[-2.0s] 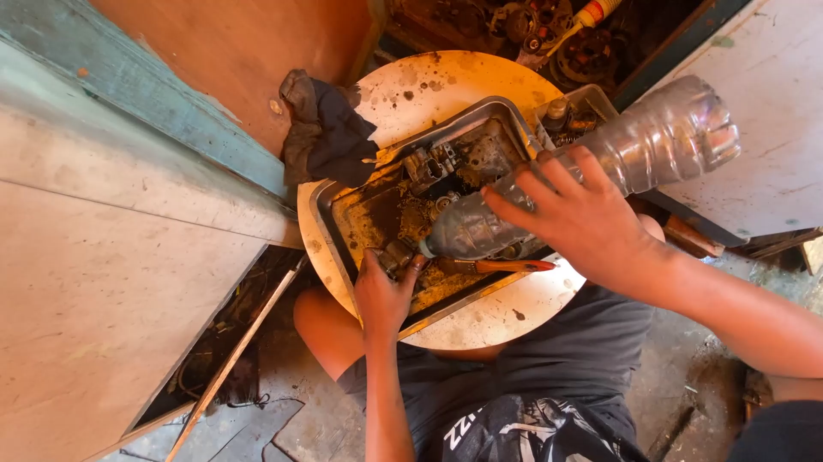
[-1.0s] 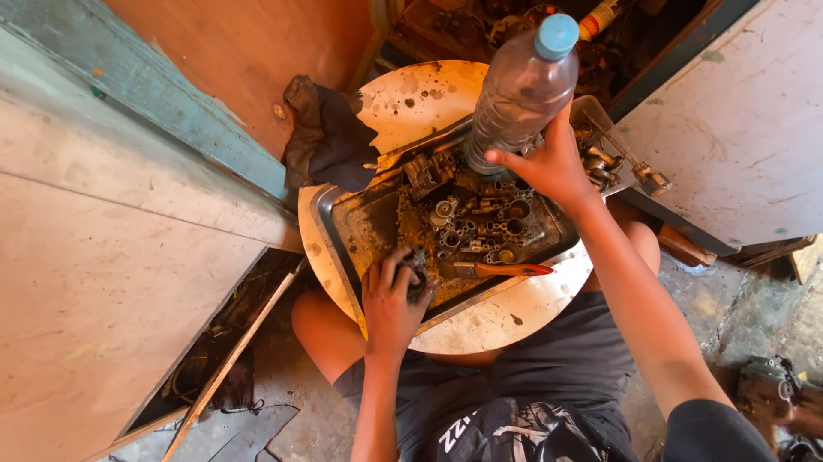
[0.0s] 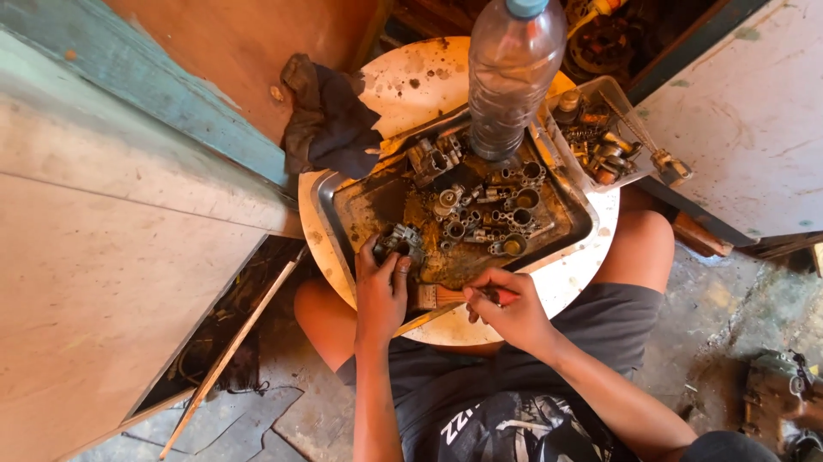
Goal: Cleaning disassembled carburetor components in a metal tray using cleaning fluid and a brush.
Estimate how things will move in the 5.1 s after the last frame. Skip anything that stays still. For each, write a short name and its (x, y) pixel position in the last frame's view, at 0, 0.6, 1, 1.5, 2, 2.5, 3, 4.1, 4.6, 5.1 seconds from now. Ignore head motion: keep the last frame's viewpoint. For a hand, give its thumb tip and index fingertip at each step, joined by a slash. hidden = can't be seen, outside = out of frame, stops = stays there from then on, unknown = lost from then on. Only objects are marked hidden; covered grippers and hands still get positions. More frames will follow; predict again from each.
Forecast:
paintbrush with orange-red handle: (457, 296) (465, 277) (461, 306) (484, 268) (479, 276) (482, 272) (473, 292) (484, 284) (484, 286) (475, 302)
grimy metal carburetor body: (400, 248) (403, 246) (401, 248) (399, 250) (401, 244) (398, 242) (409, 245) (409, 256) (413, 255) (419, 256)
left hand: (408, 256)/(405, 269) (406, 255)/(405, 276) (403, 260)/(407, 278) (402, 260)/(404, 281) (404, 253)/(407, 276) (405, 250)/(405, 263) (427, 253)/(418, 264) (418, 288)/(427, 258) (432, 280)/(429, 268) (421, 280)/(423, 247)
right hand: (468, 297)/(468, 295) (455, 277)/(444, 259) (459, 309)/(435, 299) (473, 276)/(459, 262) (472, 280)/(460, 269) (478, 274)/(468, 269) (455, 285)/(462, 278) (489, 287)/(477, 284) (472, 282)/(463, 280) (464, 294)/(455, 307)

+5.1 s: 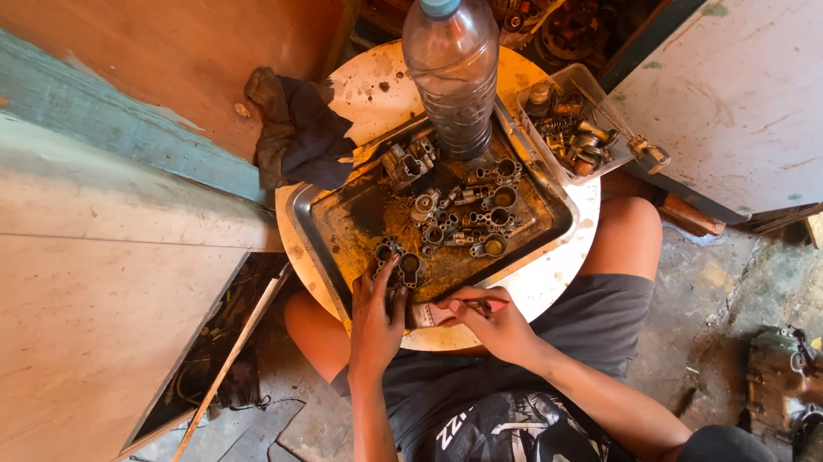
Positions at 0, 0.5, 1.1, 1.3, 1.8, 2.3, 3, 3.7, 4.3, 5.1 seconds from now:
paintbrush with orange-red handle: (453, 311) (449, 308) (447, 316) (450, 317) (445, 298) (437, 302) (436, 303) (439, 285) (447, 300) (443, 285)
left hand: (402, 290)/(401, 256) (417, 324)/(393, 259) (413, 311)/(397, 240) (415, 308)/(402, 246) (412, 302)/(383, 241) (397, 290)/(384, 241) (389, 280)/(381, 245) (389, 283)/(380, 253) stops
right hand: (442, 302)/(434, 317) (443, 318)/(429, 306) (442, 317)/(441, 326) (441, 316)/(432, 315) (435, 300)/(424, 300) (434, 311)/(424, 310) (431, 314)/(420, 317) (438, 296)/(419, 296) (442, 314)/(428, 320) (444, 295)/(427, 300)

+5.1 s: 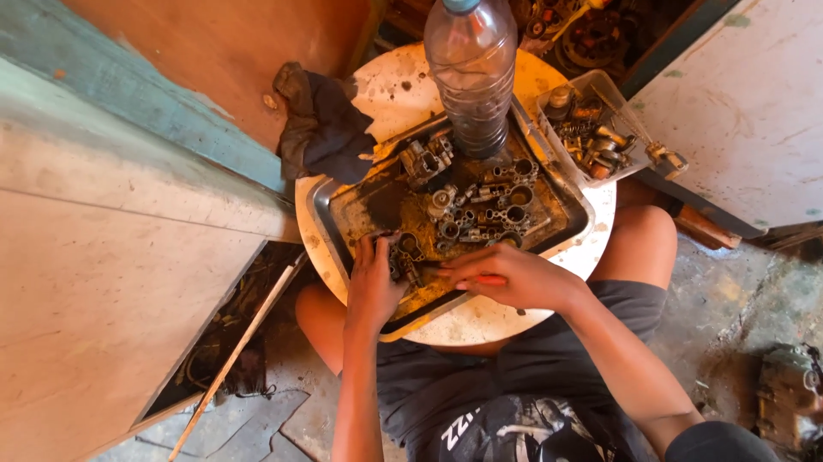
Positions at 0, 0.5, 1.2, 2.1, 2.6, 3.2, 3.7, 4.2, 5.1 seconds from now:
paintbrush with orange-red handle: (460, 276) (464, 280) (465, 278) (465, 281) (453, 262) (429, 267) (434, 260) (466, 268) (465, 276)
left hand: (408, 278)/(396, 248) (404, 280)/(397, 247) (409, 278)/(395, 246) (427, 264)/(386, 246) (427, 279)/(394, 247) (424, 276)/(402, 241) (427, 278)/(401, 244) (421, 287)/(395, 246) (407, 270)/(392, 273)
right hand: (460, 286)/(444, 289) (460, 290)/(443, 292) (461, 282)/(458, 290) (458, 282)/(451, 282) (445, 267)/(440, 272) (420, 268)/(434, 280) (423, 261)/(430, 273) (449, 263)/(444, 271) (454, 275)/(446, 281)

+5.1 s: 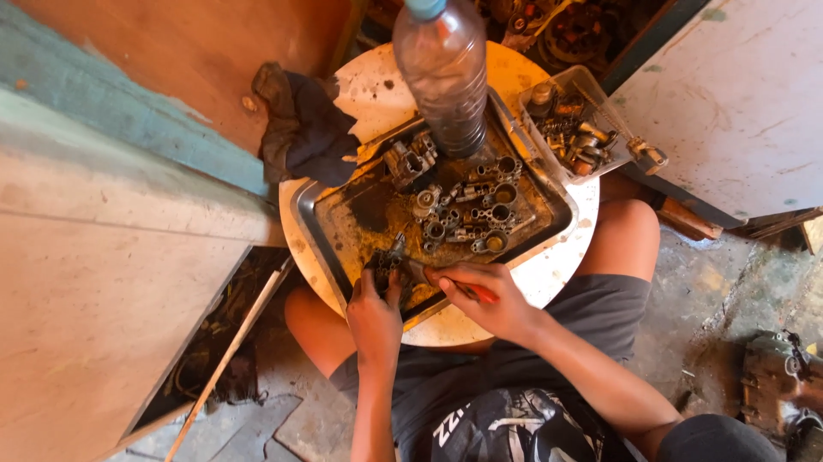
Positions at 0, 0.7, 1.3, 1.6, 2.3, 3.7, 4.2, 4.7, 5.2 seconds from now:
paintbrush with orange-red handle: (450, 281) (446, 326) (442, 323) (446, 305) (452, 318) (454, 299) (457, 309) (466, 282) (473, 297)
left hand: (394, 273)/(379, 277) (392, 268)/(380, 279) (393, 263)/(381, 279) (390, 257)/(384, 281) (394, 266)/(387, 282) (395, 266)/(387, 276) (393, 266)/(385, 273) (382, 263)/(389, 277) (411, 282)/(387, 281)
right hand: (439, 280)/(431, 286) (439, 333)/(428, 333) (443, 330)/(426, 332) (449, 313)/(429, 316) (455, 327)/(435, 329) (443, 296)/(442, 307) (450, 315)/(445, 323) (455, 280)/(449, 286) (462, 301)/(466, 287)

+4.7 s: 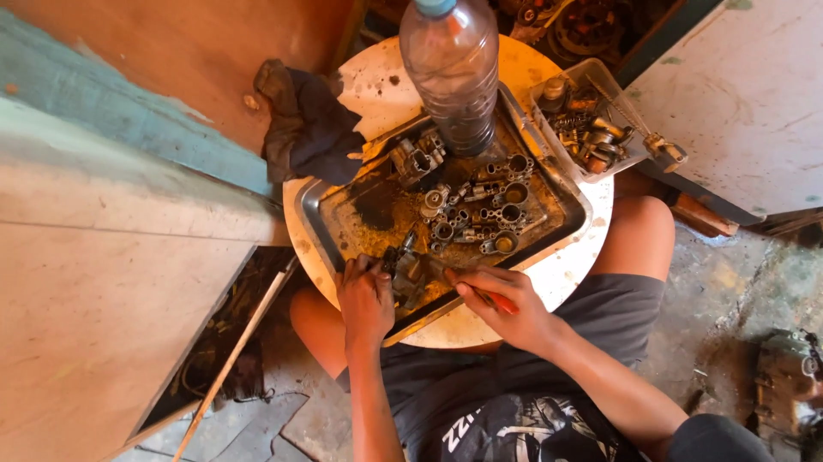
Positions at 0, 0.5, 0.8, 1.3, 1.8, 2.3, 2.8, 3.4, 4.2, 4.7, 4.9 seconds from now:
paintbrush with orange-red handle: (469, 285) (476, 299) (470, 308) (474, 286) (464, 292) (457, 310) (460, 291) (461, 309) (453, 308) (461, 254) (475, 260)
left hand: (383, 265)/(391, 277) (414, 284)/(388, 282) (430, 291)/(389, 286) (433, 290)/(392, 285) (432, 285)/(392, 282) (430, 282)/(391, 278) (431, 283)/(392, 279) (422, 281)/(394, 277) (371, 293)/(397, 276) (367, 274)/(396, 278) (349, 276)/(394, 275)
right hand: (458, 283)/(452, 289) (466, 304)/(470, 289) (457, 313)/(462, 305) (465, 293)/(473, 292) (445, 296)/(454, 296) (447, 316)/(453, 318) (445, 298)/(456, 302) (444, 313)/(455, 320) (442, 316)/(446, 316) (449, 263)/(453, 258) (462, 264)/(463, 259)

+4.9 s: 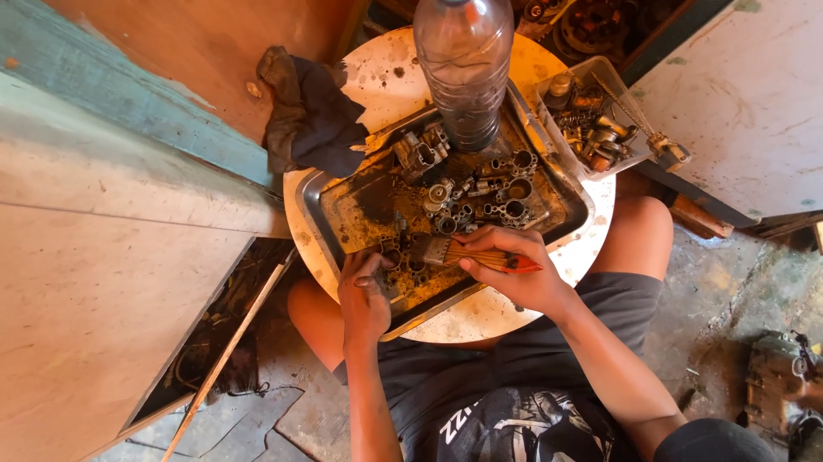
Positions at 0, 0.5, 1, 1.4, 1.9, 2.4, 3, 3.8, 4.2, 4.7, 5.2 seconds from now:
paintbrush with orange-red handle: (478, 257) (407, 255) (391, 224) (365, 232) (376, 243) (373, 254) (394, 256) (415, 278) (448, 266) (436, 253) (436, 247)
left hand: (352, 270)/(395, 271) (366, 258)/(372, 251) (425, 284)/(366, 245) (422, 274)/(367, 247) (421, 275)/(366, 247) (424, 278)/(366, 247) (424, 281)/(369, 250) (408, 277)/(373, 253) (424, 278)/(375, 257) (430, 280)/(380, 257) (427, 283)/(383, 257)
right hand: (466, 260)/(466, 255) (405, 263)/(397, 263) (387, 236)/(390, 230) (364, 247)/(368, 232) (375, 253)/(383, 247) (377, 266)/(384, 261) (395, 265)/(390, 264) (422, 300)/(400, 277) (434, 272)/(427, 271) (427, 260)/(419, 264) (423, 258)/(416, 261)

